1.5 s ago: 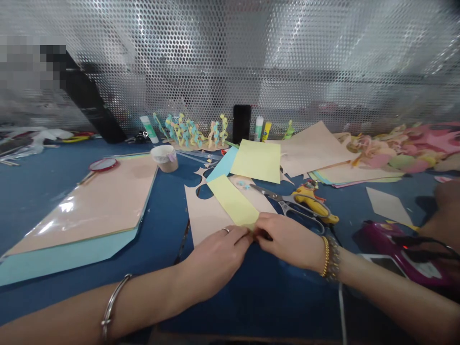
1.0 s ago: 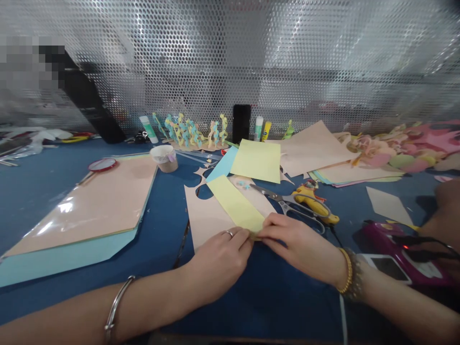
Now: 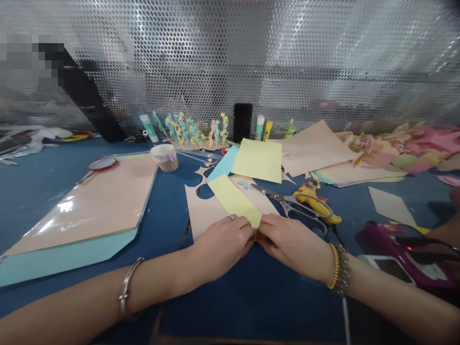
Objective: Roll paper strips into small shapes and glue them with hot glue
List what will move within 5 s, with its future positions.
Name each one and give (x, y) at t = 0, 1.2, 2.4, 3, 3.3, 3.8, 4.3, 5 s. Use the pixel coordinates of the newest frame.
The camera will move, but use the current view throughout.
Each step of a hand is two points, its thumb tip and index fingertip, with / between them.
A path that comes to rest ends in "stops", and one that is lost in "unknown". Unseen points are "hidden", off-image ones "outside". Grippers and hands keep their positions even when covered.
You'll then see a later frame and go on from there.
left hand: (251, 239)/(247, 243) (244, 259)/(256, 241) (247, 244)/(247, 244) (249, 238)/(248, 237) (246, 240)/(248, 240) (244, 254)/(255, 240) (244, 254)/(256, 237) (245, 261)/(254, 243)
right hand: (260, 237)/(260, 240) (264, 230)/(264, 238) (268, 245)/(268, 249) (263, 240)/(265, 243) (263, 235)/(262, 237) (262, 234)/(263, 238) (264, 228)/(266, 237) (265, 234)/(263, 240)

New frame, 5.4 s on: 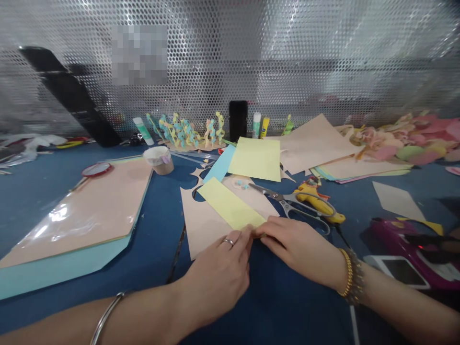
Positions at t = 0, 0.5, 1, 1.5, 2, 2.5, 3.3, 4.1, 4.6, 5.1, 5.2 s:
left hand: (245, 269)/(251, 250) (248, 242)/(252, 233) (243, 238)/(249, 238) (245, 245)/(251, 240) (247, 247)/(254, 239) (245, 237)/(247, 240) (239, 237)/(244, 234) (242, 255)/(253, 242) (246, 243)/(248, 246) (234, 241)/(243, 241) (235, 241)/(243, 239)
right hand: (264, 237)/(255, 239) (263, 243)/(261, 246) (260, 237)/(262, 242) (262, 236)/(260, 239) (260, 232)/(260, 237) (262, 231)/(263, 236) (264, 233)/(266, 235) (269, 227)/(264, 231) (265, 237)/(265, 241) stops

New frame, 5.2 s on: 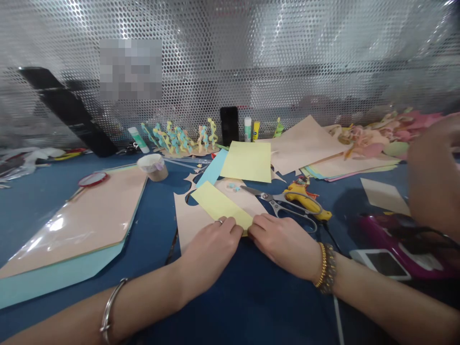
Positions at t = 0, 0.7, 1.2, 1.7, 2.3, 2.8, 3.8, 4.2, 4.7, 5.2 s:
left hand: (226, 243)/(234, 241) (224, 241)/(231, 240) (233, 234)/(244, 238) (227, 254)/(242, 237) (228, 253)/(243, 234) (237, 250)/(244, 229) (235, 242)/(241, 232) (236, 228)/(233, 233) (235, 227)/(235, 231) (230, 242)/(238, 233)
right hand: (254, 236)/(255, 240) (253, 230)/(255, 234) (254, 232)/(254, 235) (256, 226)/(254, 232) (251, 228)/(255, 233) (256, 222)/(252, 228) (250, 225)/(249, 229) (251, 225)/(251, 229) (250, 227)/(249, 231) (249, 228)/(248, 232)

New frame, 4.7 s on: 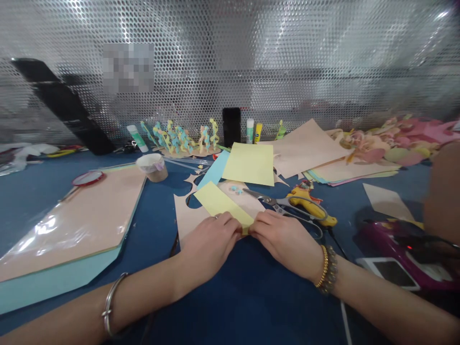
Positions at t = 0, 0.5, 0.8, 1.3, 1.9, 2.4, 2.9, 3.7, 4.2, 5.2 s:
left hand: (239, 232)/(238, 236) (234, 248)/(241, 239) (233, 249)/(239, 240) (232, 252)/(237, 244) (236, 238)/(239, 236) (236, 232)/(237, 236) (235, 239)/(239, 242) (229, 247)/(245, 233) (230, 247)/(247, 232) (232, 250)/(245, 238)

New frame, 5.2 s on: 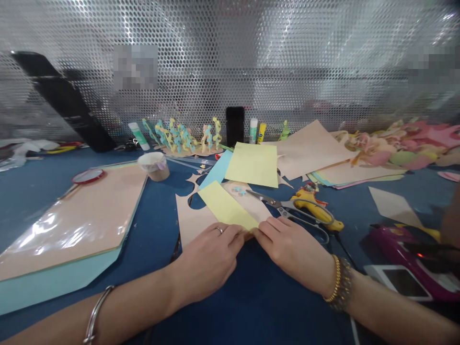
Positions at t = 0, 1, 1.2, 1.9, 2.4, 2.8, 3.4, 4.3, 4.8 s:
pale yellow paper strip: (228, 206) (227, 206) (227, 206) (227, 205) (226, 205) (226, 205) (225, 204) (224, 200) (224, 197)
left hand: (236, 254)/(249, 241) (235, 252)/(250, 232) (235, 249)/(249, 229) (238, 254)/(253, 232) (237, 254)/(256, 231) (238, 254)/(256, 232) (236, 251)/(249, 238) (248, 228)/(243, 233) (239, 223)/(242, 227)
right hand: (264, 239)/(257, 236) (263, 237)/(256, 233) (265, 238)/(254, 231) (267, 231)/(255, 225) (263, 230)/(255, 231) (264, 233)/(257, 234) (262, 232)/(256, 234) (261, 225)/(259, 231) (259, 222)/(256, 226)

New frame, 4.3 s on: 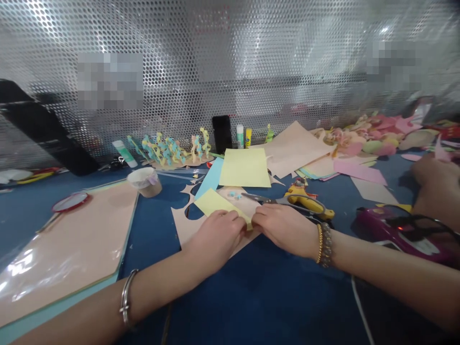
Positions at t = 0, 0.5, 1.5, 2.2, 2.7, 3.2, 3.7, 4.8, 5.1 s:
pale yellow paper strip: (221, 206) (221, 204) (223, 208) (221, 204) (221, 203) (213, 200) (245, 212) (245, 208) (246, 208)
left hand: (249, 230)/(245, 236) (240, 227)/(243, 230) (239, 245)/(242, 240) (238, 226)/(242, 229) (239, 223)/(239, 229) (240, 220)/(238, 221) (236, 213)/(236, 217) (230, 210)/(239, 212) (235, 212)/(241, 213)
right hand: (261, 225)/(259, 231) (258, 222)/(256, 227) (256, 226)/(255, 230) (256, 220)/(251, 225) (255, 223)/(254, 225) (255, 214)/(254, 221) (250, 212)/(253, 216) (252, 208)/(252, 213) (252, 208)/(251, 214)

